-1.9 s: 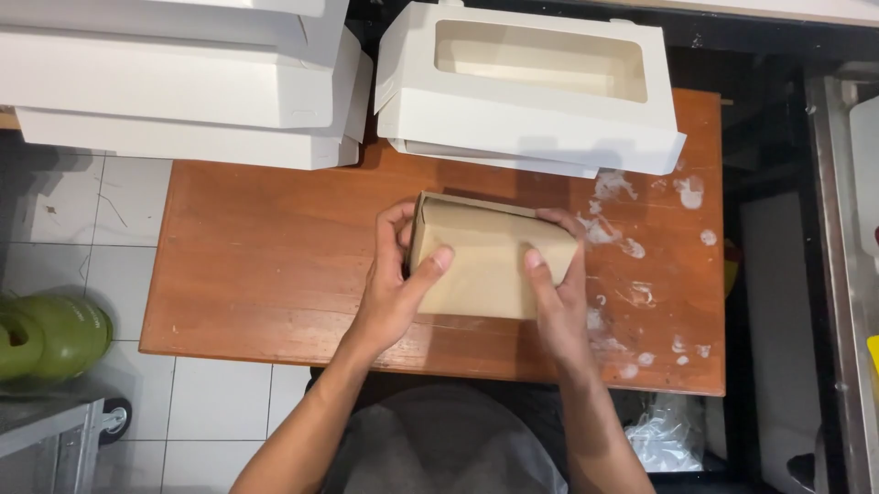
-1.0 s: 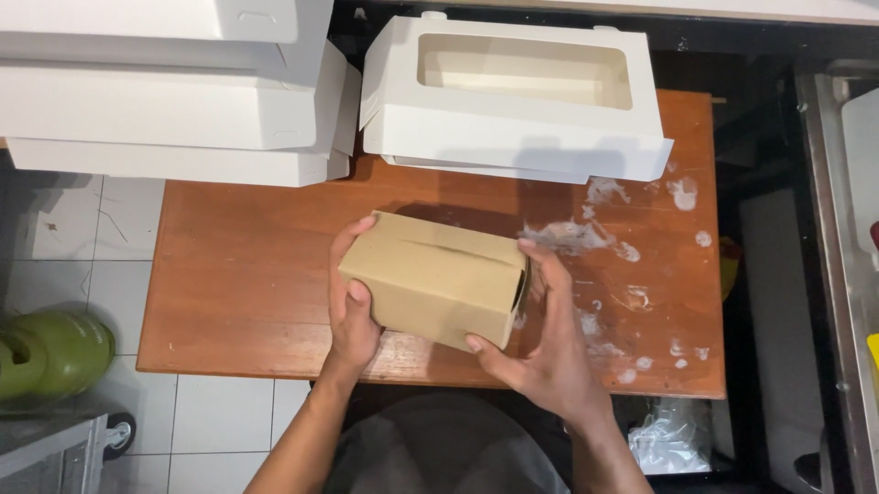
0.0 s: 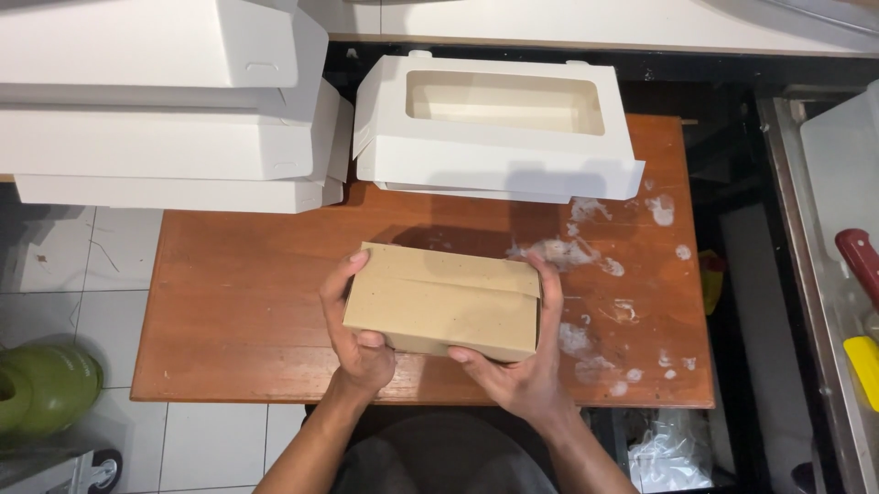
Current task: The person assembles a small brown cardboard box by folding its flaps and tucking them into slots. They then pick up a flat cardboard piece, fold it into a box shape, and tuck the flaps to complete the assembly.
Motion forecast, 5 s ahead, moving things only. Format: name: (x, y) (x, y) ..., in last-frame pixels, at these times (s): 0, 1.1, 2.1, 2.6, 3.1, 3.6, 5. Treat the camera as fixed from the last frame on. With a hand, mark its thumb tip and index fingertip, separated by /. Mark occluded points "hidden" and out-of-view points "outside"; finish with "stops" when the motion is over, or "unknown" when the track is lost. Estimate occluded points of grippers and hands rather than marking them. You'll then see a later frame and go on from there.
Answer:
small brown cardboard box: (444, 301) (463, 286) (450, 292) (456, 299) (456, 276) stops
left hand: (368, 341)/(358, 260) (426, 310)/(380, 229) (407, 326)/(377, 239) (420, 334)/(388, 238) (414, 320)/(404, 248) (425, 322)/(403, 236) (418, 322)/(399, 240)
right hand: (453, 352)/(535, 254) (503, 313)/(519, 254) (464, 334)/(525, 242) (477, 331)/(529, 256) (481, 328)/(525, 260) (494, 310)/(517, 276) (519, 284)/(507, 257)

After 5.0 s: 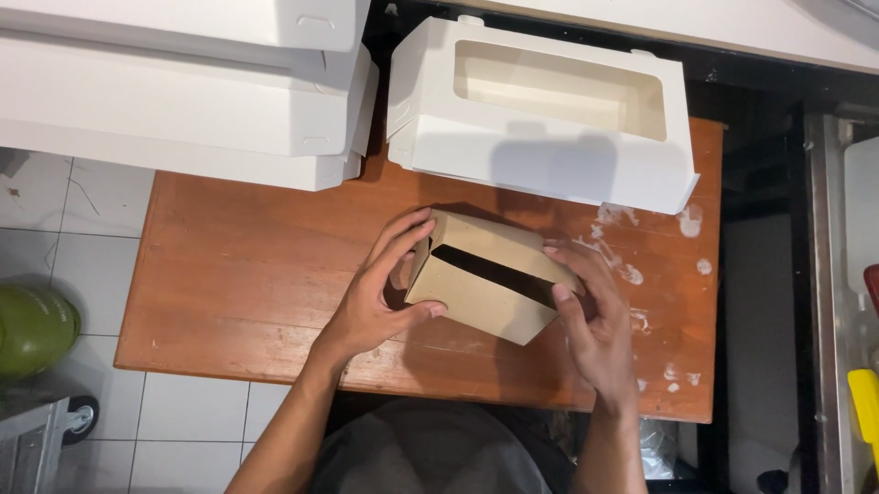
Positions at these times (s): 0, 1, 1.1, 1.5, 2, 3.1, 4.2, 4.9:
small brown cardboard box: (490, 274) (504, 288) (515, 296) (580, 358) outside outside outside outside
left hand: (447, 314)/(435, 224) (462, 315)/(464, 251) (467, 329)/(465, 263) (501, 401)/(525, 329) outside (524, 10)/outside (573, 27)/outside (534, 42)/outside
right hand: (561, 286)/(550, 256) (518, 328)/(566, 280) (533, 338)/(594, 296) (584, 420)/(663, 382) outside outside outside outside

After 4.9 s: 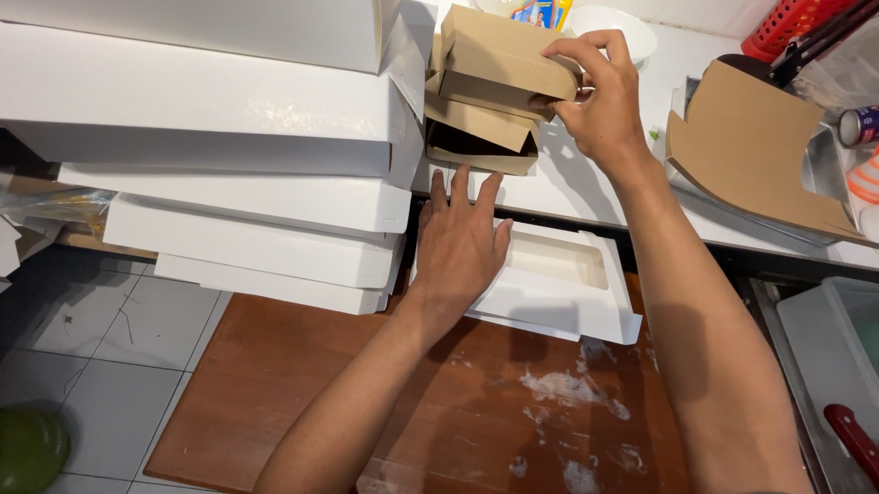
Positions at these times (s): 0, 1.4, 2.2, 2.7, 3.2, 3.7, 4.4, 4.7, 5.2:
small brown cardboard box: (505, 63) (605, 142) (619, 133) (619, 133) (619, 133) (619, 133) (619, 133) (619, 134) (643, 137)
left hand: (504, 222)/(494, 179) (507, 228)/(501, 184) (477, 400)/(481, 415) (466, 391)/(475, 405) (460, 384)/(470, 404) stops
right hand: (542, 101)/(543, 56) (636, 176)/(652, 137) (735, 218)/(736, 192) (753, 228)/(738, 201) (777, 227)/(773, 209) (826, 196)/(802, 185) (660, 219)/(656, 177) (649, 203)/(661, 206) (678, 219)/(700, 239)

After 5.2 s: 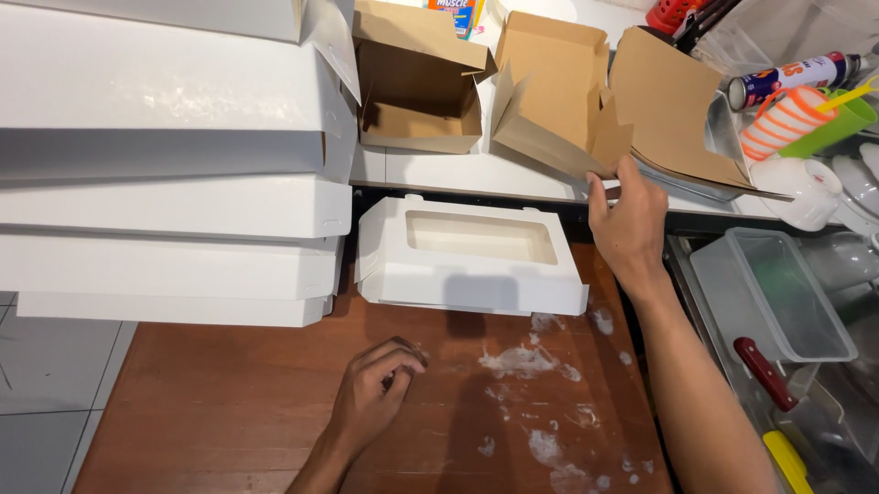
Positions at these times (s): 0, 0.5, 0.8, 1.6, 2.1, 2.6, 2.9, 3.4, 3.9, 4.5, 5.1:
small brown cardboard box: (559, 99) (630, 191) (541, 295) (493, 335) (464, 346) (459, 337) (455, 344) (458, 338) (456, 349) (459, 353) (460, 345)
left hand: (404, 364)/(420, 377) (418, 366)/(431, 363) (471, 482)/(430, 337) (435, 444)/(423, 366) (439, 442)/(436, 383) (437, 439)/(418, 368) (422, 448)/(409, 367) (396, 416)/(399, 359) (387, 399)/(374, 371) (381, 417)/(411, 400) (415, 419)/(409, 388)
right hand: (595, 177)/(614, 194) (648, 334)/(647, 345) (574, 432)/(578, 438) (486, 455)/(518, 420) (499, 435)/(495, 423) (504, 412)/(503, 391) (521, 408)/(516, 401) (522, 402)/(520, 380) (523, 396)/(522, 377) (514, 433)/(509, 413) (473, 440)/(518, 374)

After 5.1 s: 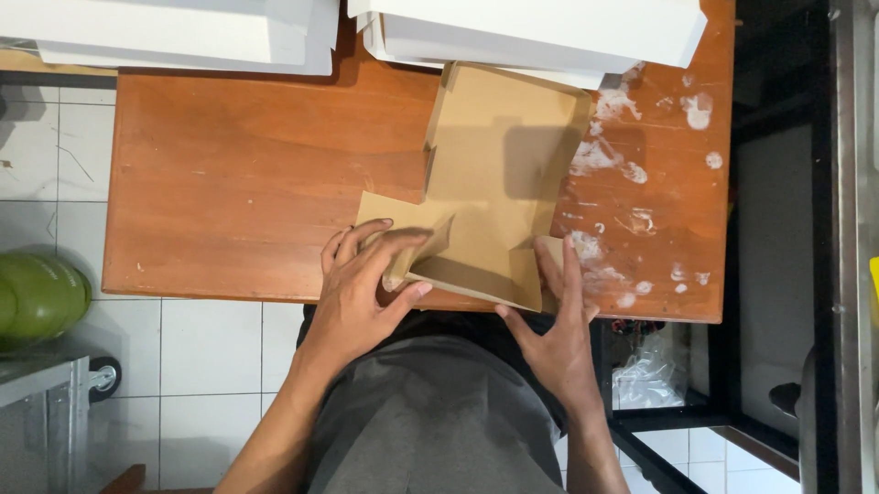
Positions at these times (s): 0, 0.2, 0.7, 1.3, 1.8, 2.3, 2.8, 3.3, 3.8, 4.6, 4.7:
small brown cardboard box: (492, 196) (491, 196) (489, 196) (489, 193) (480, 193) (481, 196) (485, 189) (482, 193) (481, 198) (444, 188) (432, 203)
left hand: (428, 283)/(424, 246) (419, 289)/(446, 261) (411, 284)/(388, 232) (428, 276)/(423, 277) (435, 291)/(417, 284) (424, 294)/(426, 291) (436, 283)/(453, 274) (452, 318)/(463, 282) (458, 314)/(452, 273) (418, 295)/(419, 268) (424, 286)/(411, 287)
right hand: (500, 307)/(569, 236) (509, 309)/(528, 262) (512, 316)/(544, 283) (534, 287)/(530, 298) (515, 291)/(524, 292) (513, 297)/(512, 300) (509, 279)/(497, 283) (493, 310)/(489, 288) (447, 320)/(465, 255) (488, 273)/(456, 241) (479, 292)/(450, 261)

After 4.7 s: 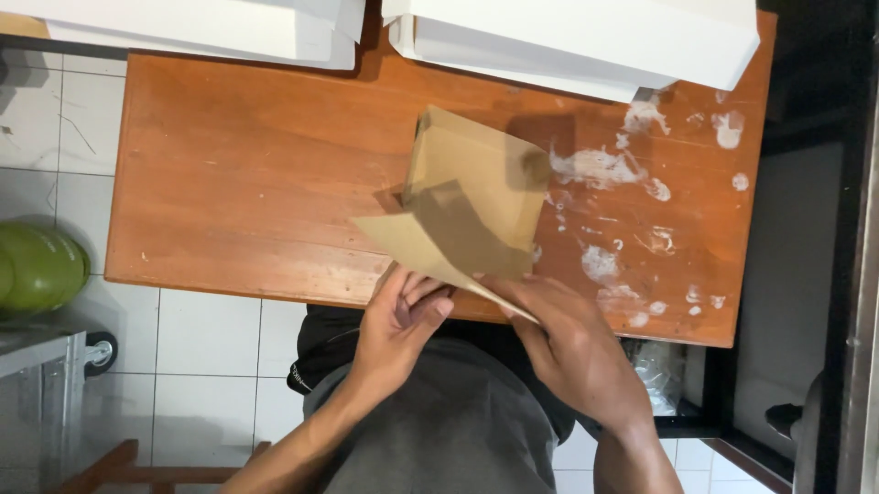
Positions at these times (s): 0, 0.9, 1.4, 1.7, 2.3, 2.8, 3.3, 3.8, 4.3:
small brown cardboard box: (463, 213) (481, 288) (491, 240) (491, 232) (508, 237) (507, 239) (500, 237) stops
left hand: (448, 298)/(433, 296) (441, 290)/(445, 295) (436, 277)/(445, 267) (440, 262)/(445, 241) (465, 259)/(470, 240) (464, 259)/(473, 246) (450, 267)/(465, 256) (455, 285)/(467, 280) (458, 273)/(449, 317)
right hand: (508, 310)/(480, 276) (489, 360)/(467, 306) (507, 312)/(487, 293) (498, 281)/(481, 284) (501, 257)/(502, 266) (502, 255)/(490, 248) (496, 240)/(494, 247) (498, 229)/(505, 252) (495, 228)/(500, 247)

